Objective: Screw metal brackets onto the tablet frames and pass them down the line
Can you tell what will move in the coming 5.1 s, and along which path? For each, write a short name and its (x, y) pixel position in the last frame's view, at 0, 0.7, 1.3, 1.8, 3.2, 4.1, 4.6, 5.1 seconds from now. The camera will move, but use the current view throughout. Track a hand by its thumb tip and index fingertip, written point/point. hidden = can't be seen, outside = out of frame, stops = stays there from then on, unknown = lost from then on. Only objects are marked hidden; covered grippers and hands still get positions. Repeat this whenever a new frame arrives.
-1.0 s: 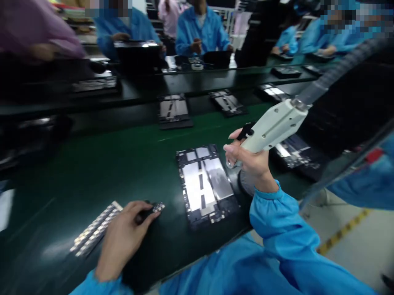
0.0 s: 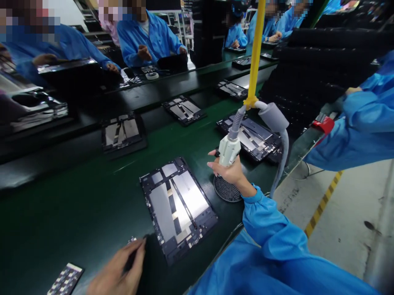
white electric screwdriver: (228, 152) (149, 165) (139, 165) (138, 168) hidden (158, 209) (202, 175) (246, 141)
black tablet frame with silver panels: (178, 206) (178, 206) (178, 206) (178, 206) (63, 232) outside stops
black tablet frame with silver panels: (122, 134) (122, 134) (122, 134) (122, 134) (122, 134) (62, 151) hidden hidden
right hand: (207, 163)/(209, 155) (123, 195)/(128, 181) (113, 194)/(117, 182) (112, 197)/(119, 187) unknown

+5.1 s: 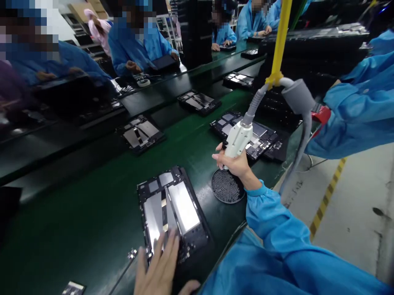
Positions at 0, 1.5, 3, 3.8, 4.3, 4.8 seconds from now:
white electric screwdriver: (238, 140) (166, 176) (125, 191) (168, 168) (230, 150) (229, 154)
thin strip with a few small brackets: (132, 255) (126, 257) (109, 277) (125, 259) (134, 253) (134, 254)
right hand: (211, 155)/(217, 150) (143, 209)/(141, 190) (102, 226)/(107, 210) (136, 217)/(144, 183) (207, 168)/(208, 157) (206, 170)/(209, 161)

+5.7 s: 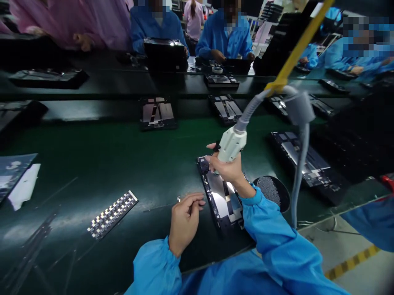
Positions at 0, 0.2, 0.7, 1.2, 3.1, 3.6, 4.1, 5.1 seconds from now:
white electric screwdriver: (231, 144) (223, 144) (221, 145) (220, 149) (303, 155) (312, 163) (297, 163) (221, 149)
black tablet frame with silver panels: (224, 192) (224, 192) (224, 192) (227, 192) (153, 112) stops
black tablet frame with silver panels: (157, 112) (157, 112) (157, 112) (157, 112) hidden (232, 189) (229, 192) (229, 192)
left hand: (197, 201)/(205, 198) (197, 202)/(207, 199) (197, 202)/(207, 199) (241, 240)/(237, 219) unknown
right hand: (205, 156)/(207, 148) (197, 156)/(200, 147) (195, 158)/(198, 149) (194, 160)/(197, 154) (273, 159)/(274, 155) (281, 163)/(284, 156) (275, 164)/(280, 157) (194, 163)/(199, 150)

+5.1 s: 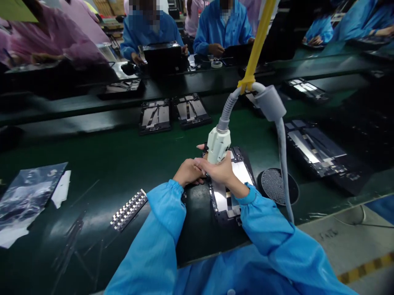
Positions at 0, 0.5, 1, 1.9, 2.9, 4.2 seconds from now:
white electric screwdriver: (218, 145) (214, 147) (209, 151) (302, 153) (219, 141) (324, 141)
black tablet frame with silver panels: (231, 187) (231, 187) (231, 187) (232, 184) (234, 191) (191, 120)
left hand: (209, 174)/(206, 172) (207, 174)/(207, 173) (207, 170)/(202, 170) (240, 229)/(244, 209) (218, 194)/(213, 182) (197, 135)/(197, 130)
right hand: (193, 160)/(197, 148) (190, 162)/(194, 151) (194, 162)/(200, 157) (271, 157)/(274, 153) (198, 157)/(200, 149) (285, 141)/(290, 133)

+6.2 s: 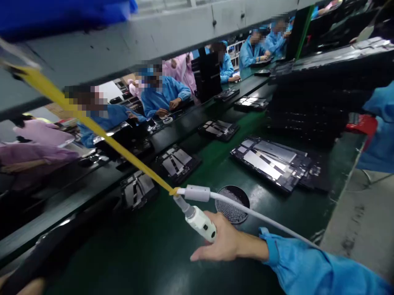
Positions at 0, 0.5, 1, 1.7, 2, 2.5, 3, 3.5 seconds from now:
white electric screwdriver: (201, 224) (232, 174) (228, 180) (239, 176) (231, 217) (210, 243) outside (147, 258)
right hand: (191, 258)/(200, 235) (212, 195)/(218, 187) (212, 198)/(213, 189) (213, 199)/(216, 188) (207, 227)/(215, 201) unknown

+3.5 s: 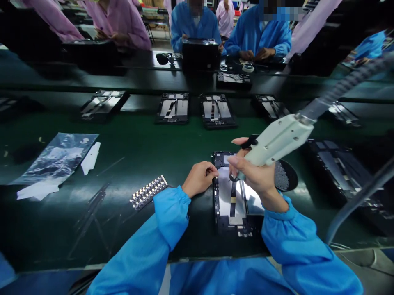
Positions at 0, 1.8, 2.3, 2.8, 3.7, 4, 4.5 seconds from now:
white electric screwdriver: (277, 141) (341, 151) (314, 145) (303, 146) (312, 147) (344, 149) (239, 138)
strip of metal brackets: (148, 193) hidden hidden hidden (192, 174) stops
right hand: (228, 157)/(236, 142) (282, 153)/(289, 142) (286, 146)/(289, 140) (280, 147)/(282, 144) (283, 147)/(288, 143) (282, 150)/(291, 139) (216, 150)/(218, 142)

